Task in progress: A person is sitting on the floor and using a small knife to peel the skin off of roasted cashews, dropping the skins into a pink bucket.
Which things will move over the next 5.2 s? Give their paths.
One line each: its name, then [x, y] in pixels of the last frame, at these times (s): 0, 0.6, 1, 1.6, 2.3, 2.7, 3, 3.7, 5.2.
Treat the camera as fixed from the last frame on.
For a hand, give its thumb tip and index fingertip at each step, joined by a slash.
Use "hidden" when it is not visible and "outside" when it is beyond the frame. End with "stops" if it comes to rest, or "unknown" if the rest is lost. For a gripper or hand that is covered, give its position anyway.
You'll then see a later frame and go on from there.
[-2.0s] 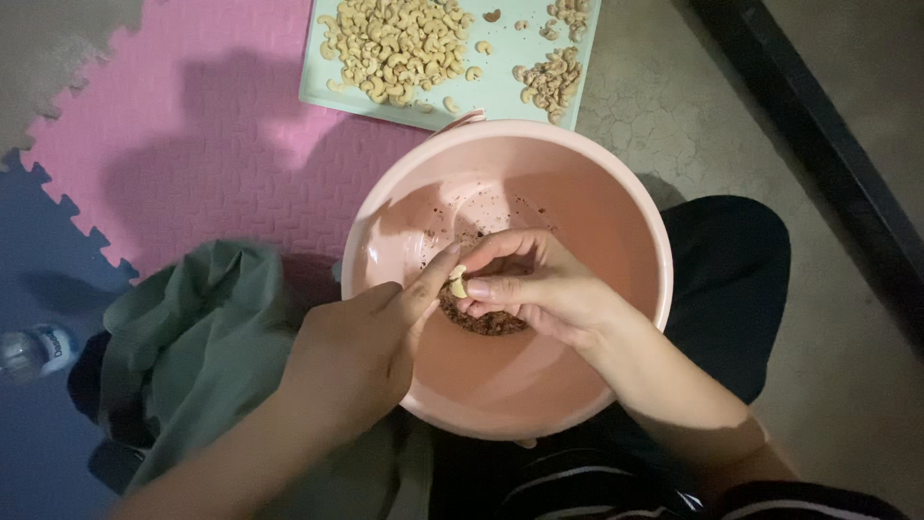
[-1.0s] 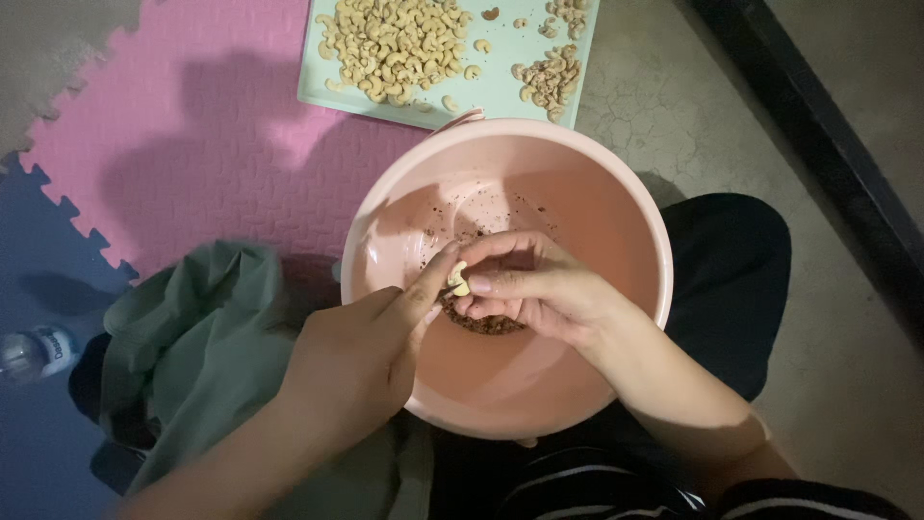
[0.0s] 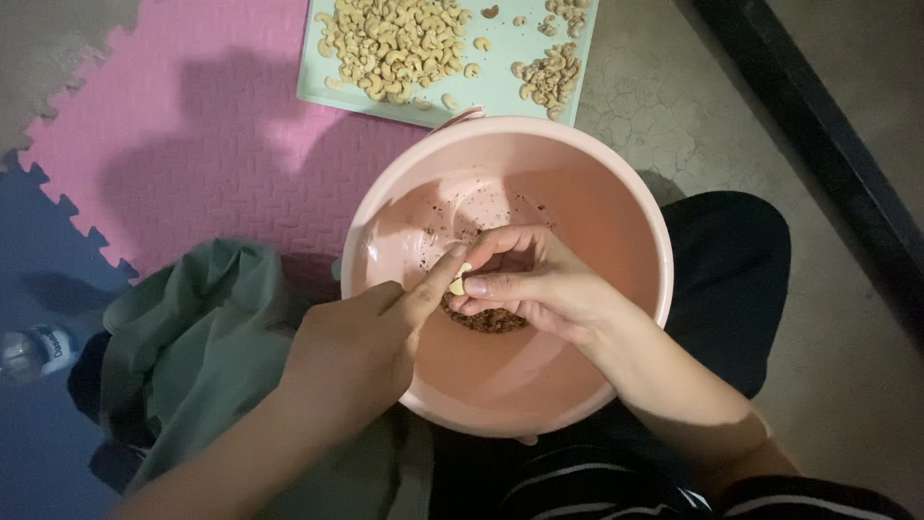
left hand: [406, 323]/[456, 253] [401, 318]/[452, 260] [387, 319]/[455, 265] [399, 330]/[449, 269] [406, 330]/[450, 268] [398, 320]/[453, 268] [381, 329]/[453, 269] [405, 325]/[446, 263] [386, 327]/[448, 262]

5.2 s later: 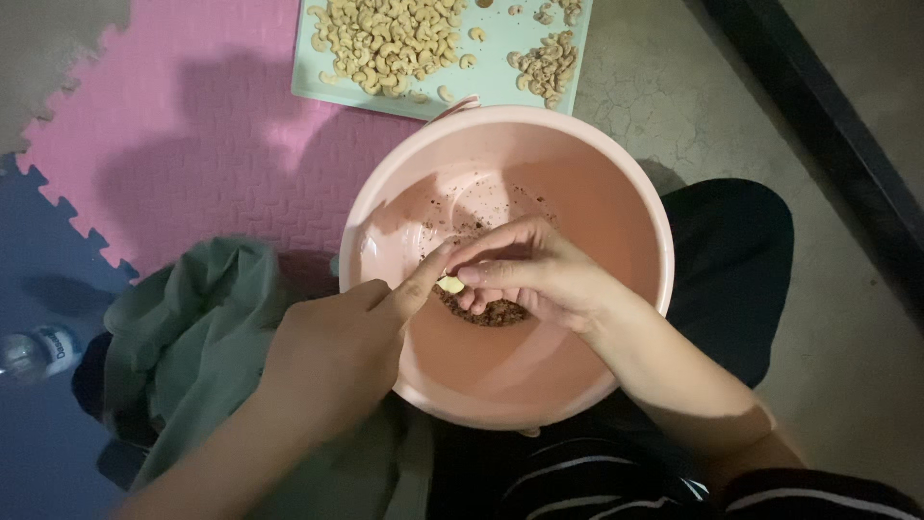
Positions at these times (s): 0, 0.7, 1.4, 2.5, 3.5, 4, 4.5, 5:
small knife: [435, 285] [433, 289] [439, 289] hidden [430, 288] [388, 298] [404, 291] [411, 296]
left hand: [383, 322]/[443, 255] [394, 325]/[442, 248] [383, 313]/[448, 258] [375, 312]/[443, 260] [398, 315]/[438, 255] [391, 327]/[440, 262] [385, 313]/[419, 248] [416, 310]/[419, 263]

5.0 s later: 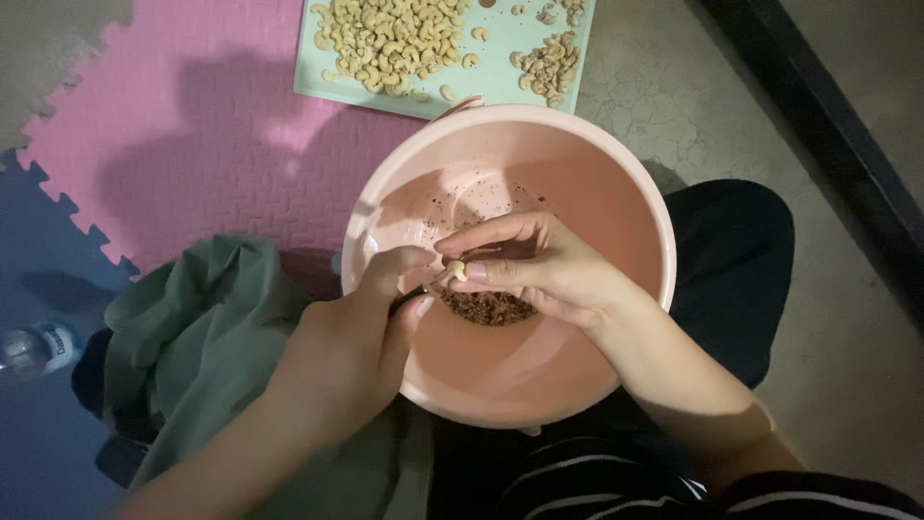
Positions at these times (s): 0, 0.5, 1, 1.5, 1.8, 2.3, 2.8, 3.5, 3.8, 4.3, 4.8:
small knife: [414, 293] [438, 291] [438, 305] [438, 316] [438, 322] [439, 311] [438, 310] [437, 310] [442, 307] [443, 324] [433, 317]
cashew nut: [458, 270] [463, 265] [483, 237] outside hidden hidden hidden hidden hidden hidden hidden
cashew nut: hidden hidden hidden hidden hidden hidden [549, 24] [605, 39] [629, 45] stops
left hand: [420, 307]/[423, 260] [395, 328]/[456, 242] [417, 315]/[433, 291] [394, 347]/[436, 330] [395, 366]/[428, 327] [417, 327]/[429, 314] [408, 335]/[432, 312] [413, 330]/[426, 317] [434, 321]/[432, 308] [434, 344]/[421, 341] [424, 344]/[435, 308]
right hand: [471, 278]/[443, 248] [474, 271]/[456, 246] [487, 259]/[485, 228] [458, 7]/[473, 8] outside [565, 59]/[547, 41] [550, 36]/[557, 25] [562, 26]/[548, 26] [536, 45]/[532, 48] [685, 7]/[684, 0] [638, 54]/[635, 37]

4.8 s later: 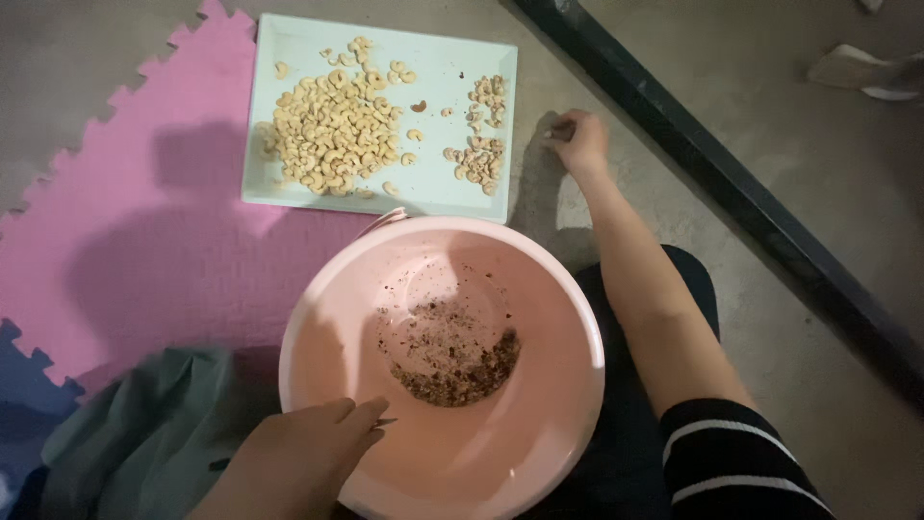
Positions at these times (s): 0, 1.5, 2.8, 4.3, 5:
small knife: [380, 422] [385, 415] [357, 400] [359, 406] [363, 397]
left hand: [372, 453]/[381, 412] [382, 437]/[389, 397] [363, 405]/[362, 387] [371, 410]/[366, 395] [367, 406]/[371, 383]
right hand: [558, 139]/[554, 125] [542, 107]/[546, 117] [515, 212]/[513, 209] [527, 177]/[522, 172] [624, 109]/[617, 93]

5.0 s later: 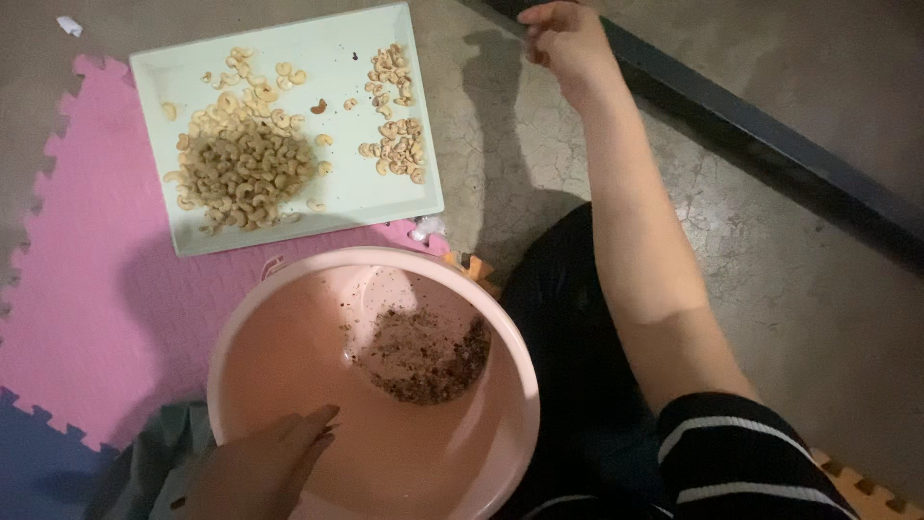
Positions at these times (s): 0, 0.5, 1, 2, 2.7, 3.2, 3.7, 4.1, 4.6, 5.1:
small knife: [325, 429] [335, 429] outside outside outside outside outside [281, 518] stops
cashew nut: hidden [431, 164] [340, 449] [327, 464] [327, 459] [324, 468] [317, 478] [309, 480] [310, 467] [306, 473]
left hand: [327, 440]/[335, 410] [338, 450]/[342, 413] outside/[286, 488] outside outside outside/[271, 518] outside outside/[267, 516] outside/[272, 492] outside/[270, 503]
right hand: [537, 42]/[523, 25] [427, 180]/[409, 139] [354, 458]/[330, 437] [336, 459]/[322, 449] [336, 468]/[330, 456] [332, 479]/[330, 463] [324, 490]/[323, 476] [321, 487]/[305, 471] [320, 479]/[315, 453] [313, 487]/[313, 461]

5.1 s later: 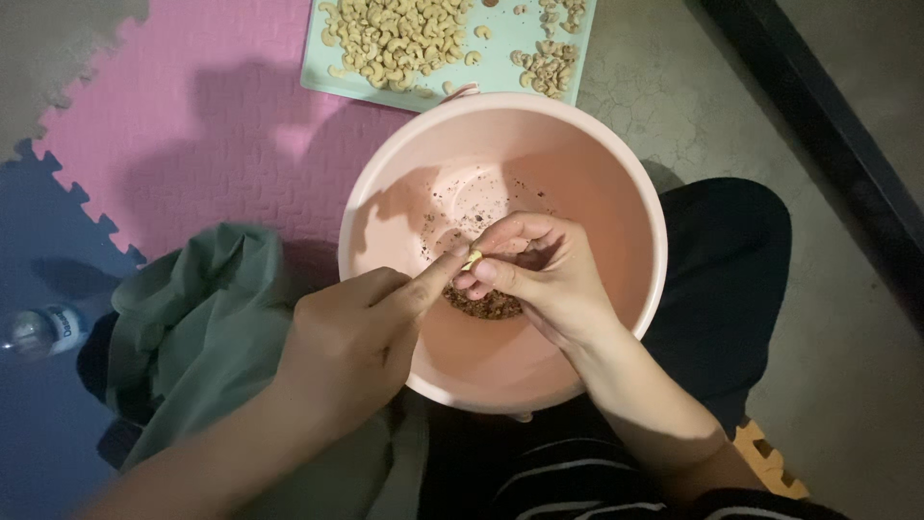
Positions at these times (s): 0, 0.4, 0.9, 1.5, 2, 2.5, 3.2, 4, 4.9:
left hand: [392, 294]/[457, 258] [390, 294]/[454, 253] [411, 293]/[452, 250] [411, 299]/[459, 253] [396, 300]/[458, 259] [412, 307]/[457, 259] [391, 298]/[452, 256] [415, 300]/[452, 259] [399, 297]/[458, 248]
right hand: [477, 273]/[477, 254] [477, 274]/[479, 253] [476, 266]/[466, 239] [481, 262]/[466, 247] [480, 268]/[465, 248] [482, 269]/[467, 247] [479, 269]/[462, 249] [477, 269]/[465, 240] [478, 273]/[471, 243]

